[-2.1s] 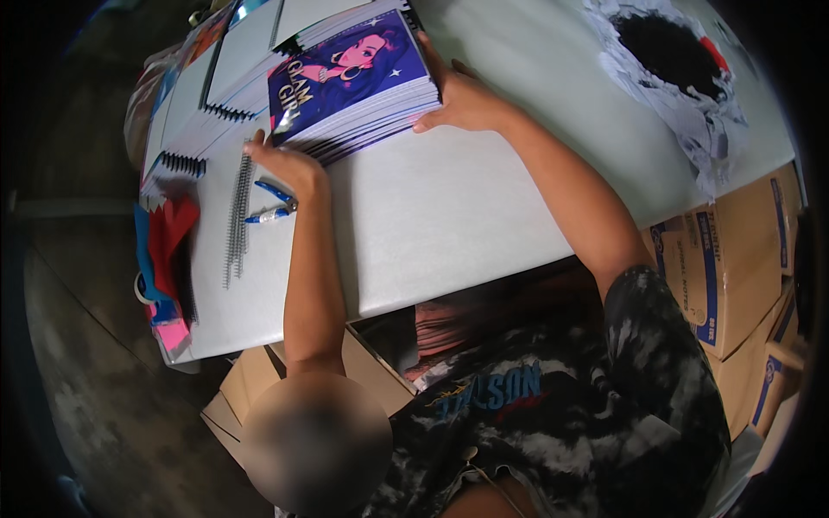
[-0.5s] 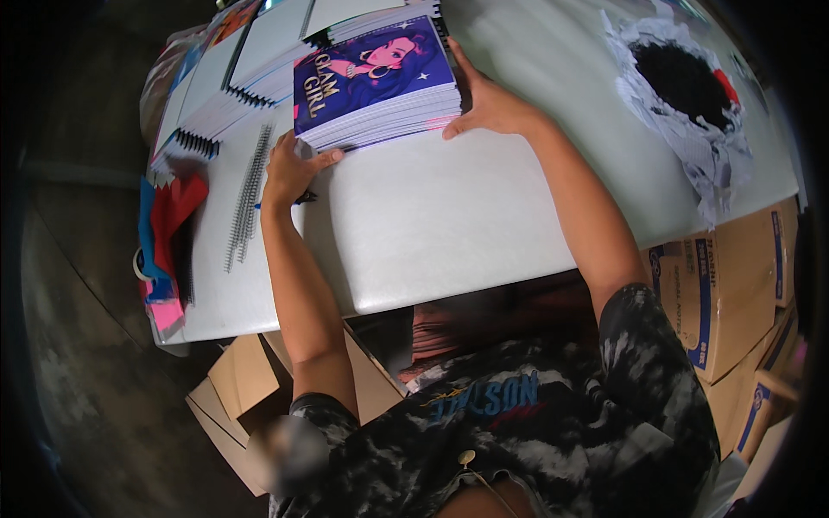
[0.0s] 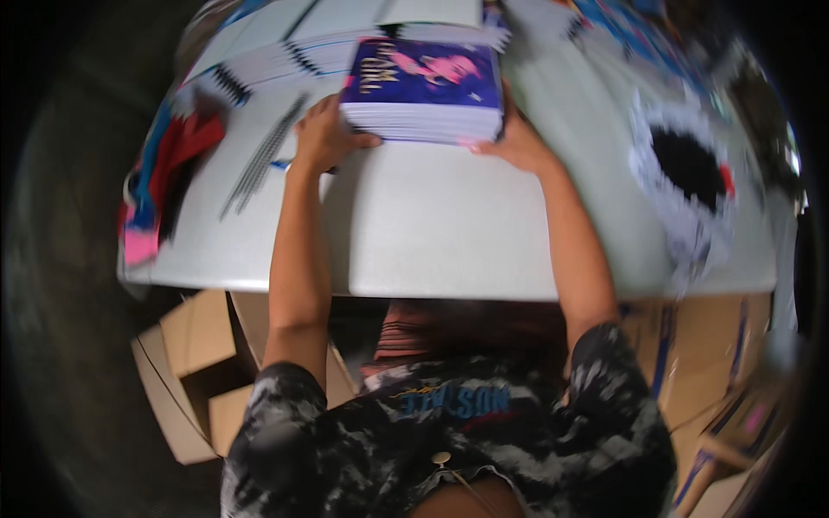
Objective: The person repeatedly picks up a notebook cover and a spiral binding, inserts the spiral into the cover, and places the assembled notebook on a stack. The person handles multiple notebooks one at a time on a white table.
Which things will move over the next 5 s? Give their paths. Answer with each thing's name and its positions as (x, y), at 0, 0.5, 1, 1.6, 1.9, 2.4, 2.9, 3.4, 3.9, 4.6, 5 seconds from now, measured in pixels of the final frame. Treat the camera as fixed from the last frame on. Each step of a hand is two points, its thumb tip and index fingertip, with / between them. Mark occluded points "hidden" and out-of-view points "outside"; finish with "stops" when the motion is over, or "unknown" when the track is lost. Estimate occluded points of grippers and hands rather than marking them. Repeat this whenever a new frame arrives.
small bundle of purple notebooks: hidden (254, 339) (254, 339) (273, 343) (273, 326) (186, 351) (150, 307) (442, 53) (451, 68) outside (426, 33)
left hand: (374, 143)/(342, 94) (220, 359)/(212, 364) (285, 323)/(290, 333) (294, 320)/(300, 328) (278, 310)/(285, 317) (177, 324)/(190, 315) (123, 351)/(134, 326) (373, 29)/(383, 39) (377, 58)/(388, 69) (385, 61)/(395, 73) (389, 55)/(399, 67)
right hand: (474, 149)/(507, 74) (488, 123)/(490, 93) (496, 108)/(499, 82) (492, 109)/(498, 82) (495, 117)/(500, 89) (470, 126)/(466, 98) (658, 133)/(677, 99) unknown

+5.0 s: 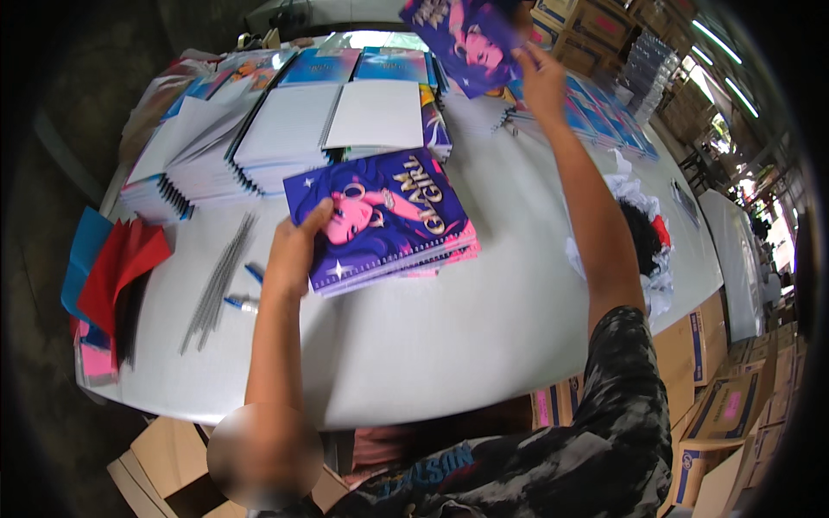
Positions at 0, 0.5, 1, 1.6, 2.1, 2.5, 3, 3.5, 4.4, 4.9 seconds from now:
small bundle of purple notebooks: (381, 218) (151, 177) (350, 202) (376, 191) (365, 207) stops
purple Glam Girl notebook: (466, 41) (374, 226) hidden hidden hidden hidden hidden hidden hidden hidden
purple notebook with blue-pink back: hidden hidden hidden hidden (443, 204) (493, 182) (479, 204) (413, 308) (422, 317) (428, 317)
blue-handled pliers: (246, 293) (246, 293) (246, 293) (246, 293) (246, 293) (259, 286) (320, 206) stops
left hand: (326, 199)/(335, 207) (164, 222)/(212, 182) (295, 201)/(301, 205) (367, 254)/(370, 217) (227, 254)/(209, 229) (244, 292)/(240, 273) (310, 209)/(308, 189) (362, 334)/(364, 322) (368, 340)/(365, 323) (210, 318)/(199, 310)
right hand: (515, 54)/(513, 49) (424, 178)/(425, 167) (437, 215)/(453, 167) (394, 247)/(426, 205) (479, 232)/(483, 218) (539, 206)/(544, 193) (528, 214)/(534, 200) (467, 307)/(465, 286) stops

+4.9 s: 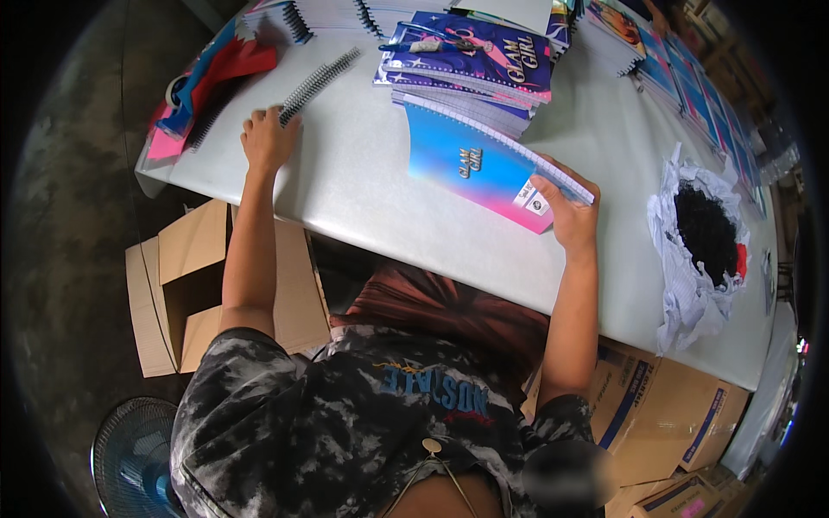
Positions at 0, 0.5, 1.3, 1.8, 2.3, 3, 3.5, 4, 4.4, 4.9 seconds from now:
purple notebook with blue-pink back: (490, 166) (493, 161) (517, 193) (516, 213) (515, 212) (507, 219) (500, 217) (498, 214) (469, 231) (464, 246)
black wire spiral coil: (308, 91) (288, 104) (371, 145) (400, 152) (398, 149) (382, 117) (335, 130) (371, 119) (375, 119) (356, 138)
left hand: (291, 116)/(284, 108) (272, 121)/(265, 121) (390, 140)/(387, 139) (421, 127)/(412, 165) (428, 118)/(403, 168) (426, 134)/(426, 131) (421, 130)/(414, 130) (411, 146)/(420, 118) (407, 215)/(388, 135) (418, 282)/(417, 198)
right hand: (534, 179)/(532, 157) (535, 176)/(535, 153) (560, 211)/(566, 189) (555, 243)/(565, 218) (554, 242)/(562, 218) (548, 247)/(552, 225) (541, 244)/(545, 225) (535, 243)/(538, 220) (505, 254)/(509, 228) (472, 272)/(480, 246)

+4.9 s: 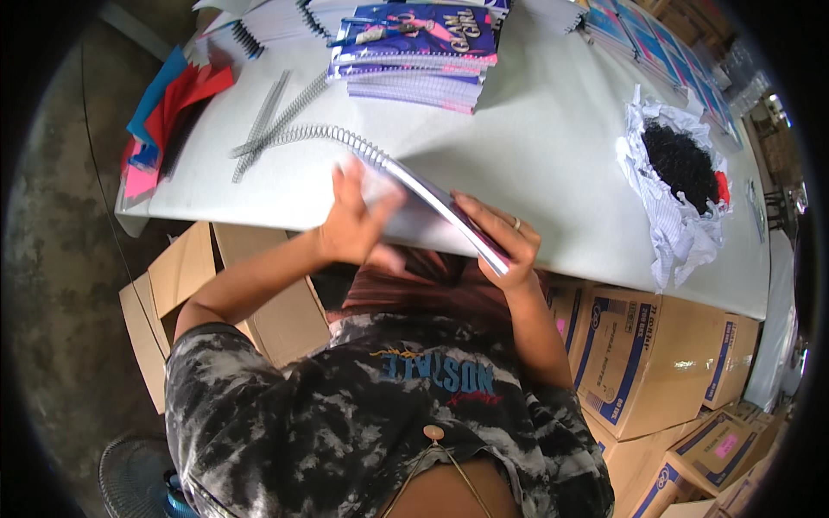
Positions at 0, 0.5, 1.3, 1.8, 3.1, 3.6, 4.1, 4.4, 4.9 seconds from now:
purple notebook with blue-pink back: (435, 212) (419, 223) (430, 192) (415, 196) (517, 218) (543, 170) (544, 150) stops
purple notebook with blue-pink back: hidden hidden hidden hidden hidden hidden outside (472, 155) (449, 164)
black wire spiral coil: (313, 132) (320, 152) (313, 122) (347, 138) (527, 155) (568, 124) (565, 136) stops
left hand: (400, 260)/(381, 177) (395, 227)/(356, 138) (434, 188)/(412, 143) (414, 264)/(412, 179) (508, 150)/(517, 140) (491, 85)/(489, 46) outside (381, 93)/(366, 24) (346, 131)/(345, 116)
right hand: (449, 237)/(451, 209) (445, 226)/(438, 200) (439, 209)/(438, 180) (437, 215)/(432, 180) (538, 167)/(533, 169) (545, 135)/(559, 104) (534, 159)/(592, 120) (539, 154)/(544, 135) (495, 184)/(492, 161)

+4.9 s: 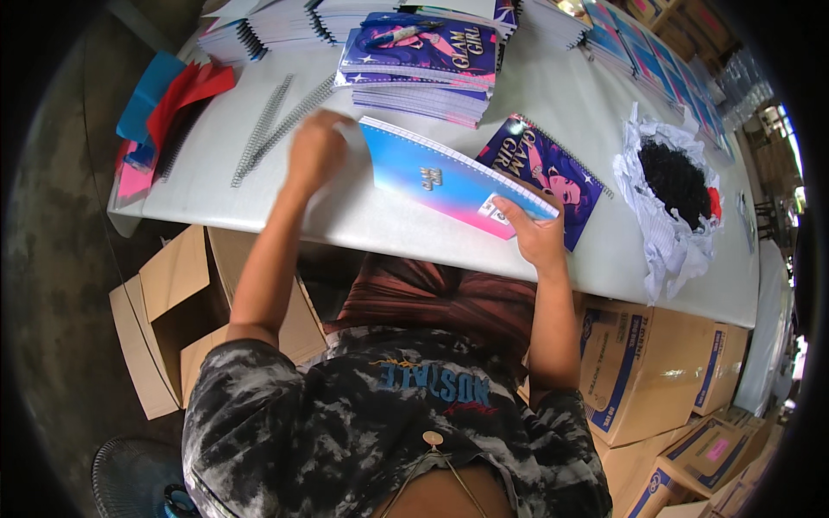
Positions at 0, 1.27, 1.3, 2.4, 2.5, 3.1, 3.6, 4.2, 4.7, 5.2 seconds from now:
purple notebook with blue-pink back: (453, 179) (458, 180) (458, 180) (426, 208) (427, 209) (407, 221) (402, 219) (428, 166) (481, 228) (562, 151)
black wire spiral coil: hidden (290, 89) (302, 96) (311, 137) (320, 142) (271, 162) (322, 161) (407, 130) (503, 169) (578, 217)
left hand: (349, 140)/(348, 125) (366, 126)/(371, 103) (367, 128)/(371, 105) (390, 248)/(355, 146) (368, 200)/(293, 89) (400, 251)/(395, 168) (415, 277)/(417, 207) (458, 299)/(455, 207) (470, 157)/(476, 151) (502, 96)/(439, 34)
right hand: (498, 199)/(495, 177) (501, 198)/(498, 177) (499, 197)/(496, 176) (457, 226)/(455, 197) (455, 227)/(452, 197) (442, 224)/(430, 199) (420, 228)/(412, 193) (422, 227)/(446, 161) (487, 183)/(498, 173) (626, 186)/(649, 180)

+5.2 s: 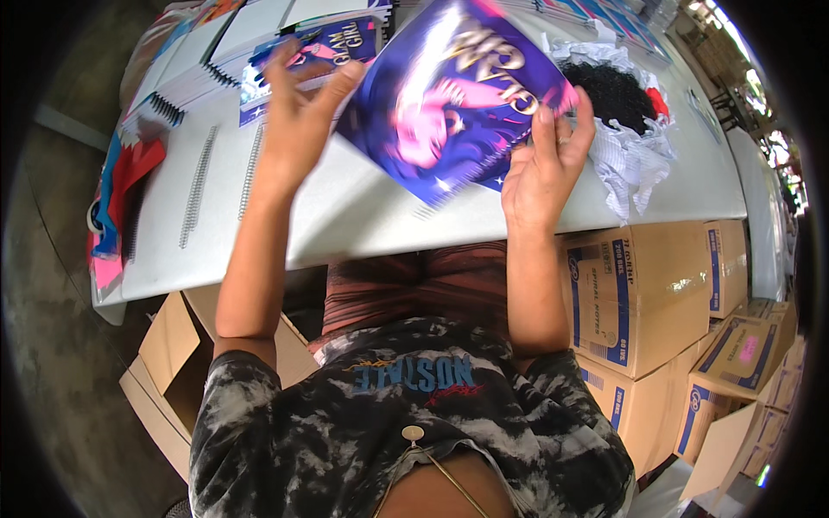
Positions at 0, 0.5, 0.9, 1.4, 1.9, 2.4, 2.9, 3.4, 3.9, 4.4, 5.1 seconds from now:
purple notebook with blue-pink back: (453, 104) (462, 152) (466, 139) (447, 132) stops
purple notebook with blue-pink back: hidden hidden hidden (311, 53) (387, 156) (381, 170) (383, 165) (384, 169) (378, 176) (358, 204) (366, 220)
black wire spiral coil: (492, 161) (447, 193) (445, 170) (415, 169) stops
black wire spiral coil: (250, 174) (250, 174) (250, 174) (250, 174) (250, 174) (251, 143) (266, 170) (245, 150) (236, 155) (221, 172) (255, 180)
left hand: (372, 76)/(305, 44) (416, 171)/(392, 104) (400, 161)/(394, 120) (285, 81)/(294, 63) (287, 163)/(249, 115) (242, 143)/(236, 142) (271, 147)/(281, 158) (281, 152)/(281, 119) (285, 156)/(277, 125) (328, 223)/(262, 155) (345, 256)/(290, 175)
right hand: (535, 112)/(564, 98) (496, 211)/(537, 195) (495, 203)/(533, 177) (475, 175)/(504, 142) (450, 165)/(452, 149) (426, 178)/(420, 150) (432, 166)/(422, 143) (432, 176)/(421, 152) (425, 182)/(412, 160) (409, 207)/(389, 185) (392, 218)/(376, 193)

